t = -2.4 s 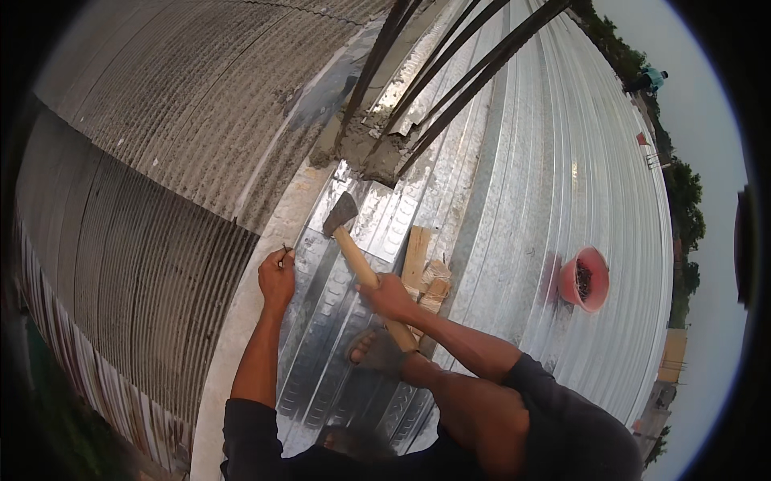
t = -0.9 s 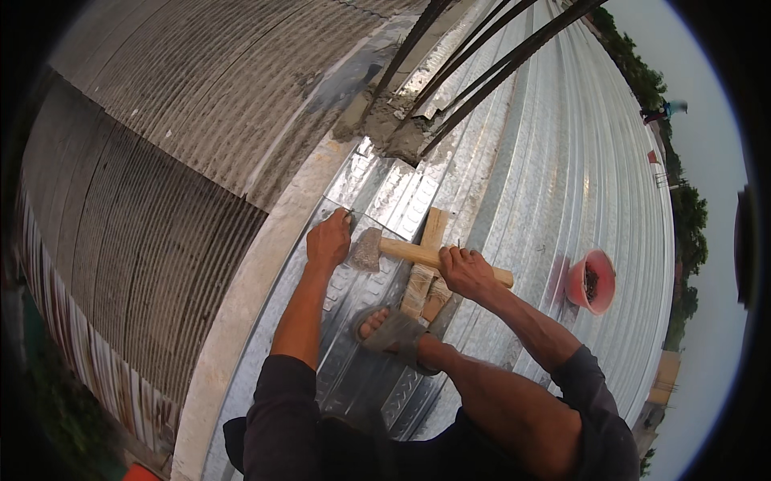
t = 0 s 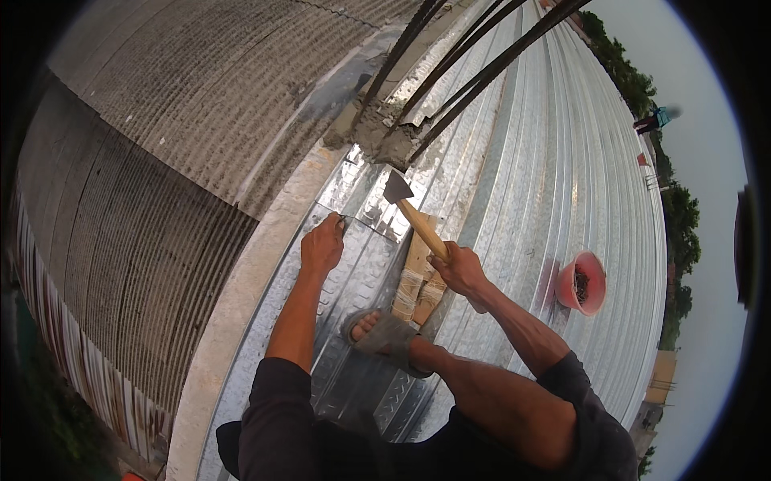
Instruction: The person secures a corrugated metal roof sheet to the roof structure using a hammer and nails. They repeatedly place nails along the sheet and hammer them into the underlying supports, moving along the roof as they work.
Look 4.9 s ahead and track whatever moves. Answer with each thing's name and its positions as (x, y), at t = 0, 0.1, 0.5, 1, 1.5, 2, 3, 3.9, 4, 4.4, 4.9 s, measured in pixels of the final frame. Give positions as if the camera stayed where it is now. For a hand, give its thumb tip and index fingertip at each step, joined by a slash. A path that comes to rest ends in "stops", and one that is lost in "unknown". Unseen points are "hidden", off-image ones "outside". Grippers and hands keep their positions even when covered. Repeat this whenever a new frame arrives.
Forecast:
hatchet with wooden handle: (422, 226) (422, 232) (410, 245) (401, 243) (376, 233) (359, 201) (400, 225) (354, 136) (341, 128) (368, 123) (378, 208)
small metal nail: (342, 219) (341, 216) (344, 216) (336, 215) (317, 174) (309, 172) (291, 170) (317, 187) (315, 183) (325, 186) (328, 195)
left hand: (340, 223)/(336, 222) (339, 221)/(336, 222) (342, 220)/(336, 223) (332, 216)/(329, 216) (319, 180)/(311, 184) (332, 181)/(320, 186) (299, 169)/(300, 175) (326, 186)/(321, 187) (326, 184)/(320, 186) (333, 186)/(323, 193) (332, 193)/(326, 196)
right hand: (430, 261)/(442, 251) (430, 266)/(442, 256) (433, 266)/(440, 256) (422, 268)/(430, 251) (406, 243)/(380, 230) (381, 215)/(369, 203) (422, 254)/(418, 225) (376, 189)/(393, 204) (360, 182)/(377, 195) (353, 185)/(366, 183) (364, 244)/(374, 244)

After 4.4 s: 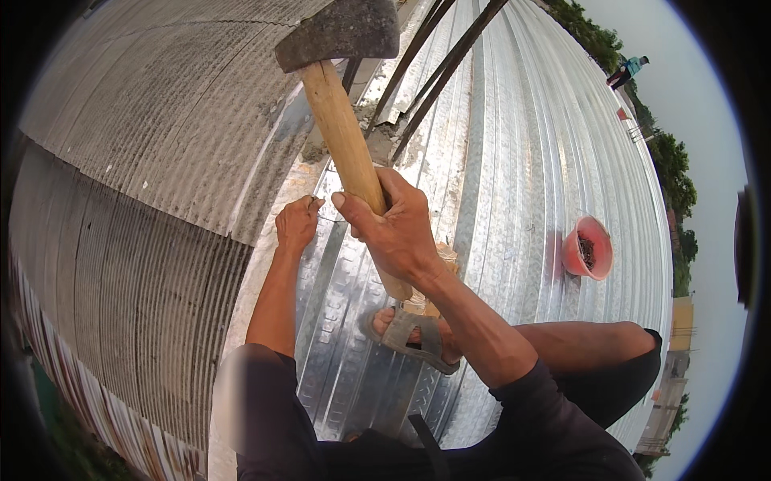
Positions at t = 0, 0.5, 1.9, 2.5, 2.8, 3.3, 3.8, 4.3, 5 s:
hatchet with wooden handle: (343, 132) (370, 216) (341, 245) (325, 278) (314, 268) (327, 247) (344, 258) (350, 240) (349, 202)
small metal nail: (313, 202) (318, 211) (313, 211) (307, 212) (304, 212) (299, 213) (288, 200) (308, 208) (313, 209)
left hand: (321, 201)/(313, 210) (322, 209)/(316, 213) (319, 211)/(314, 211) (329, 213)/(326, 210) (319, 212)/(317, 211) (310, 210)/(307, 209) (295, 199)/(295, 199) (314, 206)/(310, 208) (314, 210)/(314, 208)
right hand: (339, 198)/(352, 193) (362, 254)/(372, 252) (330, 283)/(339, 279) (307, 336)/(316, 310) (298, 327)/(306, 312) (325, 279)/(333, 267) (338, 288)/(348, 279) (347, 272)/(356, 257) (337, 242)/(354, 231)

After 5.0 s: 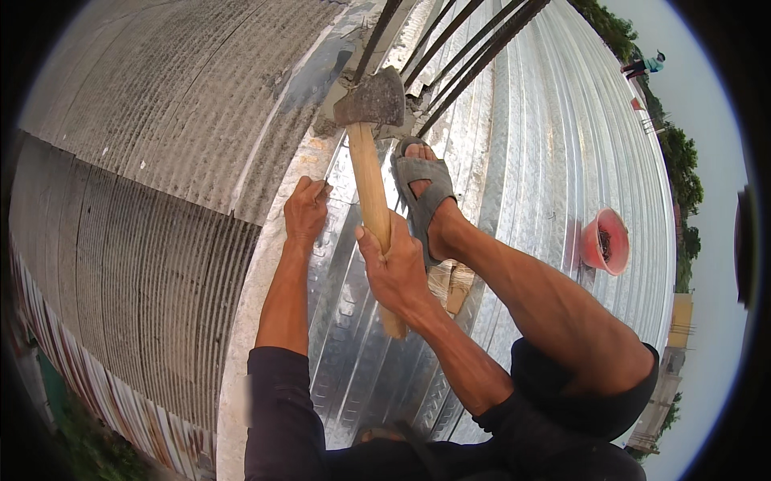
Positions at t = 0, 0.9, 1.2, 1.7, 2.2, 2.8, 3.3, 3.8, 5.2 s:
hatchet with wooden handle: (370, 184) (369, 195) (346, 214) (357, 201) (364, 182) (380, 193) (352, 219) stops
left hand: (324, 189)/(324, 186) (325, 184)/(323, 184) (326, 185)/(324, 184) (327, 188)/(324, 188) (328, 188)/(325, 186) (328, 188)/(324, 190) (327, 190)/(325, 189) (329, 189)/(327, 186) (282, 347)/(271, 344)
right hand: (356, 232)/(375, 218) (363, 247)/(379, 227) (348, 244)/(365, 236) (358, 239)/(375, 232) (357, 236)/(376, 231) (364, 235)/(382, 232) (358, 253)/(374, 254) (351, 258)/(370, 260) (343, 245)/(359, 247)

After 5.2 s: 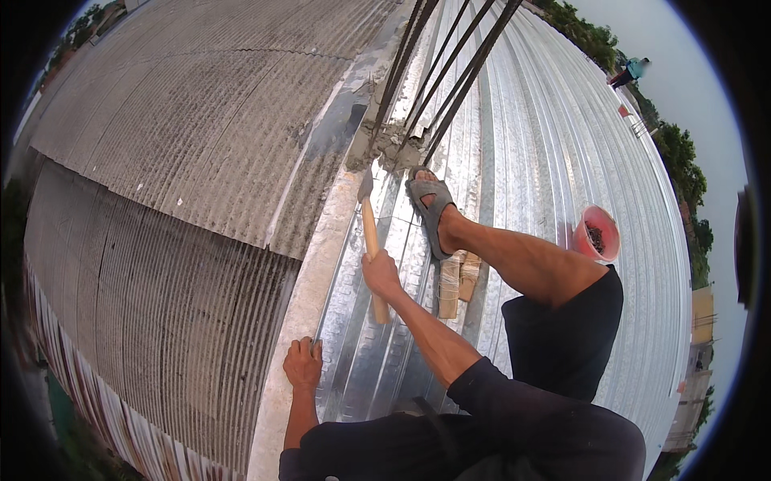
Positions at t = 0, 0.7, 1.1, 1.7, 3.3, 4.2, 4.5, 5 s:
hatchet with wooden handle: (370, 231) (365, 236) (506, 66) (422, 137) (389, 204) (380, 197) (393, 192) (498, 92)
right hand: (366, 247)/(378, 250) (358, 254)/(370, 259) (427, 121)/(422, 132) (397, 175)/(401, 189) (378, 227)/(388, 232) (371, 221)/(379, 234) (375, 220)/(381, 229) (420, 149)/(414, 157)

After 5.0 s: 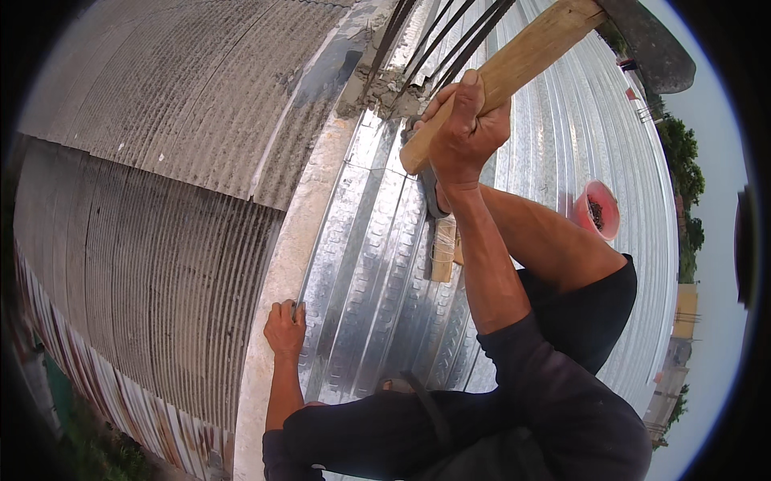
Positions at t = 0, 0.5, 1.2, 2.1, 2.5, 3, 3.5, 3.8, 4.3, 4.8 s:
hatchet with wooden handle: (542, 46) (432, 80) (510, 40) (362, 176) (482, 100) (518, 56) (440, 82) (371, 191) (394, 158) (472, 98)
right hand: (445, 94)/(436, 103) (409, 123)/(413, 138) (428, 97)/(421, 114) (357, 193)/(368, 208) (403, 145)/(405, 150) (432, 104)/(428, 118) (412, 126)/(411, 141) (358, 207)/(370, 219) (380, 179)/(387, 189) (390, 155)/(394, 167)

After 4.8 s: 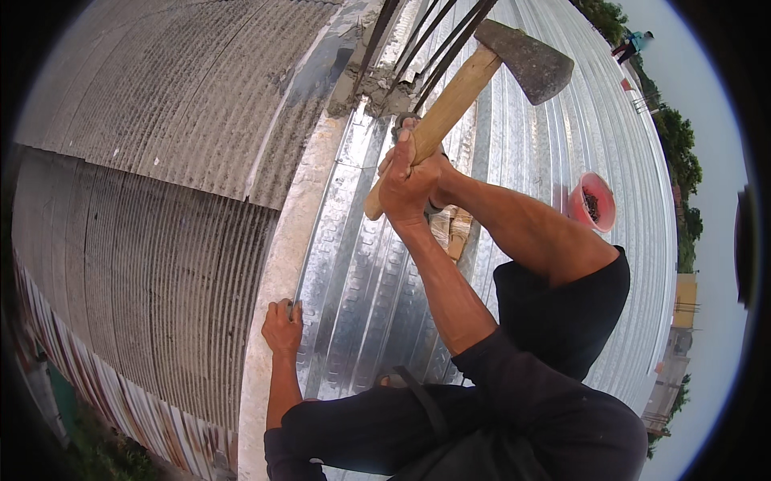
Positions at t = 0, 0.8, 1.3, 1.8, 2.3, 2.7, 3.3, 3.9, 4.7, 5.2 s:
hatchet with wooden handle: (461, 94) (347, 204) (300, 281) (181, 321) (196, 402) (243, 386) (270, 377) (286, 370) (303, 358) (281, 381)
left hand: (297, 308)/(288, 306) (301, 304)/(292, 302) (293, 338)/(284, 339) (300, 428)/(299, 432) (299, 428)/(300, 432) (319, 430)/(317, 434) (320, 429)/(315, 433) (322, 429)/(316, 434) (320, 431)/(314, 436) (325, 442)/(317, 444)
right hand: (381, 154)/(385, 165) (340, 229)/(351, 244) (314, 311)/(324, 312) (239, 343)/(240, 330) (223, 396)/(208, 380) (266, 376)/(248, 363) (294, 364)/(279, 348) (303, 364)/(289, 338) (320, 350)/(304, 329) (299, 374)/(287, 352)

